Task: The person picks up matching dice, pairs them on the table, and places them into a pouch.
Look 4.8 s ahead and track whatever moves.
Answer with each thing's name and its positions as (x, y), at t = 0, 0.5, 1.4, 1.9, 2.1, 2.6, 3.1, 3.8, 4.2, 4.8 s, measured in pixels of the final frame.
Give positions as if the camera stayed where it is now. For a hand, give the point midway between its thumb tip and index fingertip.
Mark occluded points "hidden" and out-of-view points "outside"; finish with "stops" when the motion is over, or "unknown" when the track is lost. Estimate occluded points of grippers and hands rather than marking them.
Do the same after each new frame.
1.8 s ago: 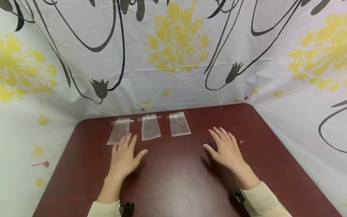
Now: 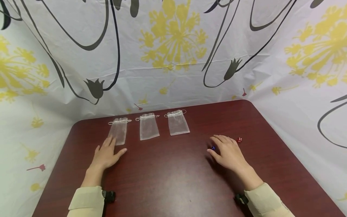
blue die: (214, 148) (214, 148) (214, 147) (214, 148) (213, 147) (205, 147) (193, 149) (176, 160) (168, 165) (162, 170)

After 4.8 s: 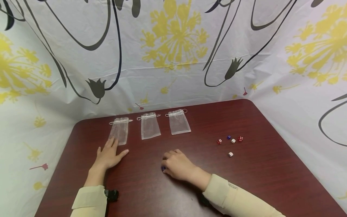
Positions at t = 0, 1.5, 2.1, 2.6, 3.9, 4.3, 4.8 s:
right hand: (166, 169) (178, 155) (190, 144) (202, 136) (230, 130) (232, 134) (232, 137)

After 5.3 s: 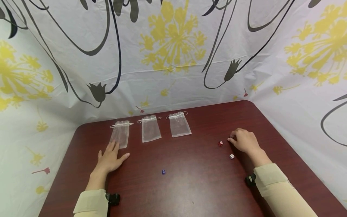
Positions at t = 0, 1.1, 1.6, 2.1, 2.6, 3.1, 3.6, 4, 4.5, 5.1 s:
blue die: hidden (215, 135) (209, 136) (199, 141) (192, 146) (186, 153) (180, 162) (177, 165) (175, 167) (174, 167)
right hand: (233, 139) (219, 135) (211, 137) (202, 141) (194, 147) (188, 154) (182, 163) (178, 167) (176, 168) (176, 168)

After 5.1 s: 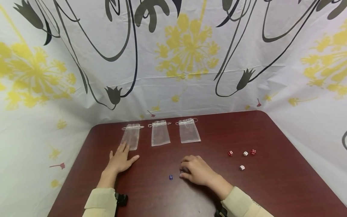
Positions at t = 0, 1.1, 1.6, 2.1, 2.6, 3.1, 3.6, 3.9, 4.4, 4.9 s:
sheer white drawstring pouch: (131, 137) (131, 137) (131, 137) (131, 137) (131, 137) (130, 137) (133, 137) (135, 134) (138, 131) (144, 131)
left hand: (136, 149) (125, 137) (125, 138) (126, 138) (127, 138) (128, 139) (128, 135) (130, 132) (134, 130) (139, 130)
right hand: (183, 173) (182, 172) (178, 176) (175, 176) (174, 176) (174, 174) (175, 172) (176, 170) (177, 163) (177, 155)

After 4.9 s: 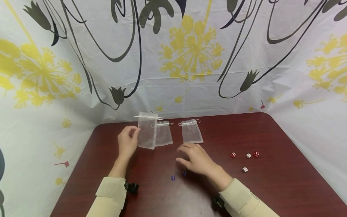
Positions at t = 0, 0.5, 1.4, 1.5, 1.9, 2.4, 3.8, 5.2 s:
sheer white drawstring pouch: (147, 131) (153, 132) (160, 136) (161, 137) (164, 140) (166, 138) (164, 138) (169, 141)
left hand: (142, 130) (147, 130) (154, 133) (155, 133) (157, 137) (159, 139) (159, 130) (165, 136)
right hand: (180, 155) (180, 148) (179, 136) (179, 134) (178, 130) (178, 129) (179, 132) (177, 133)

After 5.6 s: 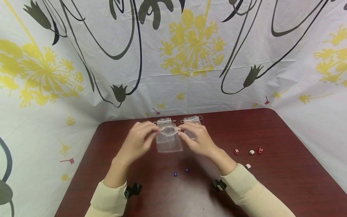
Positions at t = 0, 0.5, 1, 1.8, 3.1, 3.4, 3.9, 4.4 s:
blue die: (176, 174) (176, 174) (176, 174) (176, 174) (175, 172) (180, 162) (183, 147) (184, 134)
sheer white drawstring pouch: (169, 139) (166, 138) (163, 136) (162, 137) (163, 138) (163, 139) (164, 140) (163, 141)
left hand: (163, 133) (158, 132) (153, 129) (151, 130) (153, 132) (155, 133) stops
right hand: (181, 131) (181, 142) (177, 158) (173, 175) (177, 173) (180, 164) (184, 149) (185, 136)

